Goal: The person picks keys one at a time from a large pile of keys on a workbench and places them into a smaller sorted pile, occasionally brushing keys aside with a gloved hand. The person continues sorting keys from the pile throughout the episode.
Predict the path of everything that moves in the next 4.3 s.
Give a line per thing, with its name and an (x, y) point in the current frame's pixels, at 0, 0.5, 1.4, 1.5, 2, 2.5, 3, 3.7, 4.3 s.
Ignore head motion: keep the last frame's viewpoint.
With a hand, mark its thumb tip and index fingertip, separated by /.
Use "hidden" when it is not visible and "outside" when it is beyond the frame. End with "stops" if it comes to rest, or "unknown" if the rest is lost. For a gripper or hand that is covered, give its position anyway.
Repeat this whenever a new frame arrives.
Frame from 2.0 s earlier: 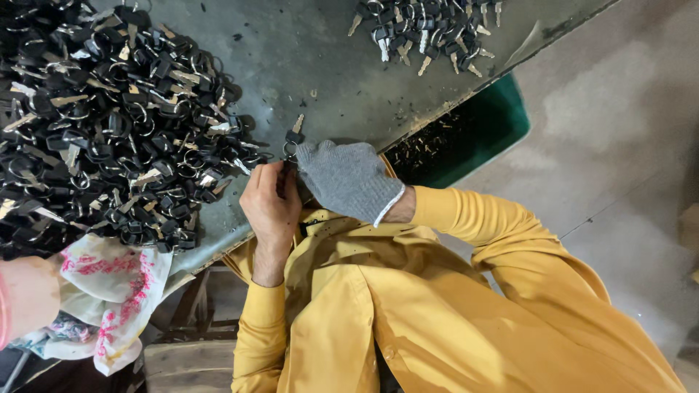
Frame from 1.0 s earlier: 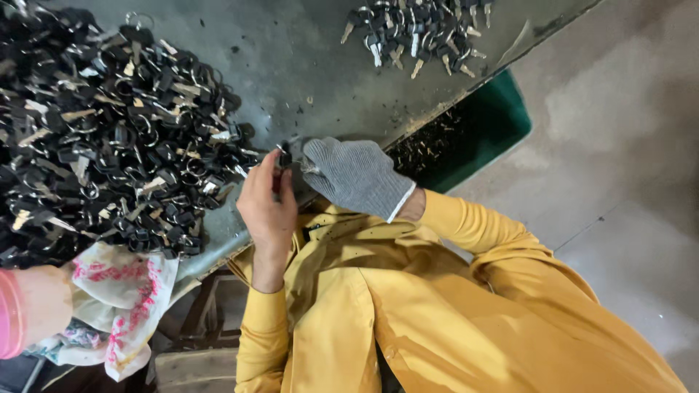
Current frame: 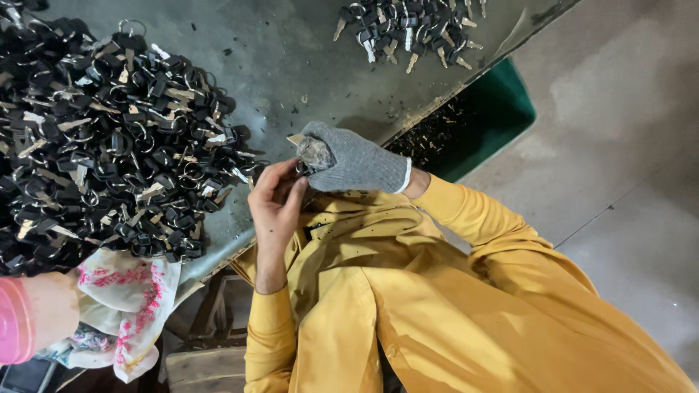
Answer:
black-headed keys on a ring: (300, 164) (293, 153) (301, 131) (318, 102) (354, 63) stops
black-headed keys on a ring: hidden hidden hidden (237, 168) (290, 160) (275, 153) (280, 156) (280, 159) (275, 167)
left hand: (301, 177)/(295, 158) (290, 166)/(282, 160) (256, 175)/(239, 162) (259, 177)/(242, 162) (287, 169)/(278, 158) (275, 172)/(267, 165) (277, 175)/(270, 166) (281, 181)/(271, 161) (278, 175)/(268, 153)
right hand: (298, 182)/(290, 137) (309, 167)/(311, 144) (301, 165)/(301, 132) (305, 151)/(307, 122) (301, 161)/(298, 130) (295, 176)/(293, 150) (293, 176)/(293, 151) (289, 190)/(292, 166) (291, 186)/(298, 163)

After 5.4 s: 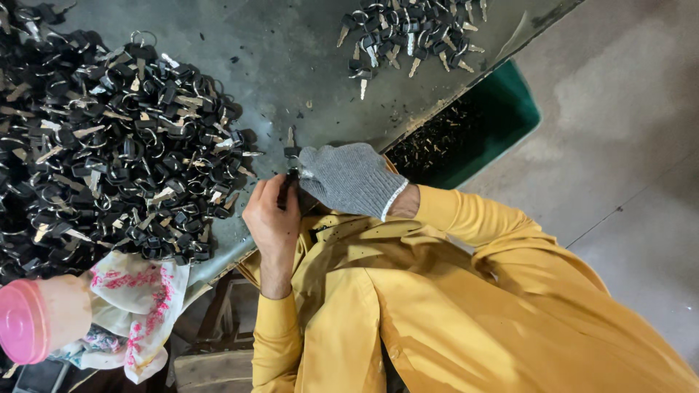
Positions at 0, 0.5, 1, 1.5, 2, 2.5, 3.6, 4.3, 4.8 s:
black-headed keys on a ring: (292, 166) (295, 175) (293, 170) (286, 171) (281, 165) (286, 161) (333, 78) stops
black-headed keys on a ring: hidden hidden hidden hidden hidden hidden (282, 182) (284, 187) (303, 184)
left hand: (291, 183)/(283, 177) (292, 187)/(289, 179) (288, 185)/(282, 176) (288, 184)/(275, 162) (285, 175)/(273, 162) (288, 178)/(283, 166) (283, 192)/(277, 183) (282, 191)/(274, 167) (304, 188)/(297, 174)
right hand: (311, 185)/(310, 166) (298, 189)/(295, 169) (304, 197)/(301, 177) (310, 193)/(309, 171) (309, 193)/(310, 172) (300, 177)/(301, 154) (295, 197)/(298, 173) (298, 203)/(301, 177) (305, 186)/(296, 156)

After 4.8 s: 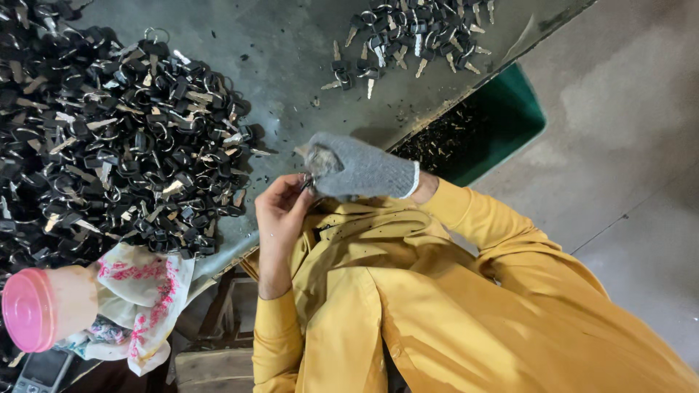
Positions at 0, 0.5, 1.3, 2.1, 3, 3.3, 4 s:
black-headed keys on a ring: (308, 178) (295, 161) (296, 162) (292, 172) (311, 96) stops
black-headed keys on a ring: hidden hidden hidden hidden (270, 179) (287, 173) (292, 166)
left hand: (309, 182)/(302, 168) (293, 178)/(285, 171) (292, 182)/(286, 175) (292, 179)/(286, 159) (280, 179)/(272, 167) (290, 179)/(284, 173) (288, 182)/(285, 173)
right hand: (311, 180)/(302, 150) (315, 186)/(309, 161) (310, 189)/(308, 166) (310, 191)/(311, 169) (309, 149)/(307, 120) (311, 162)/(311, 144) unknown

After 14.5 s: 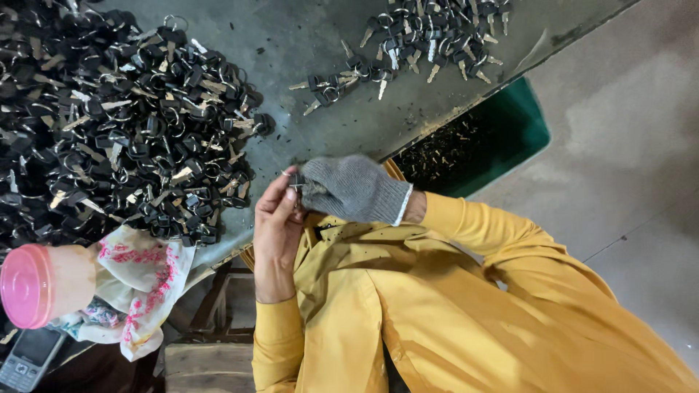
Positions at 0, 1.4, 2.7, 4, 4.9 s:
black-headed keys on a ring: (297, 183) (301, 144) hidden hidden hidden
left hand: (294, 183)/(291, 162) (301, 169)/(293, 146) (287, 169)/(279, 161) (288, 171)/(283, 160) (289, 175)/(283, 164)

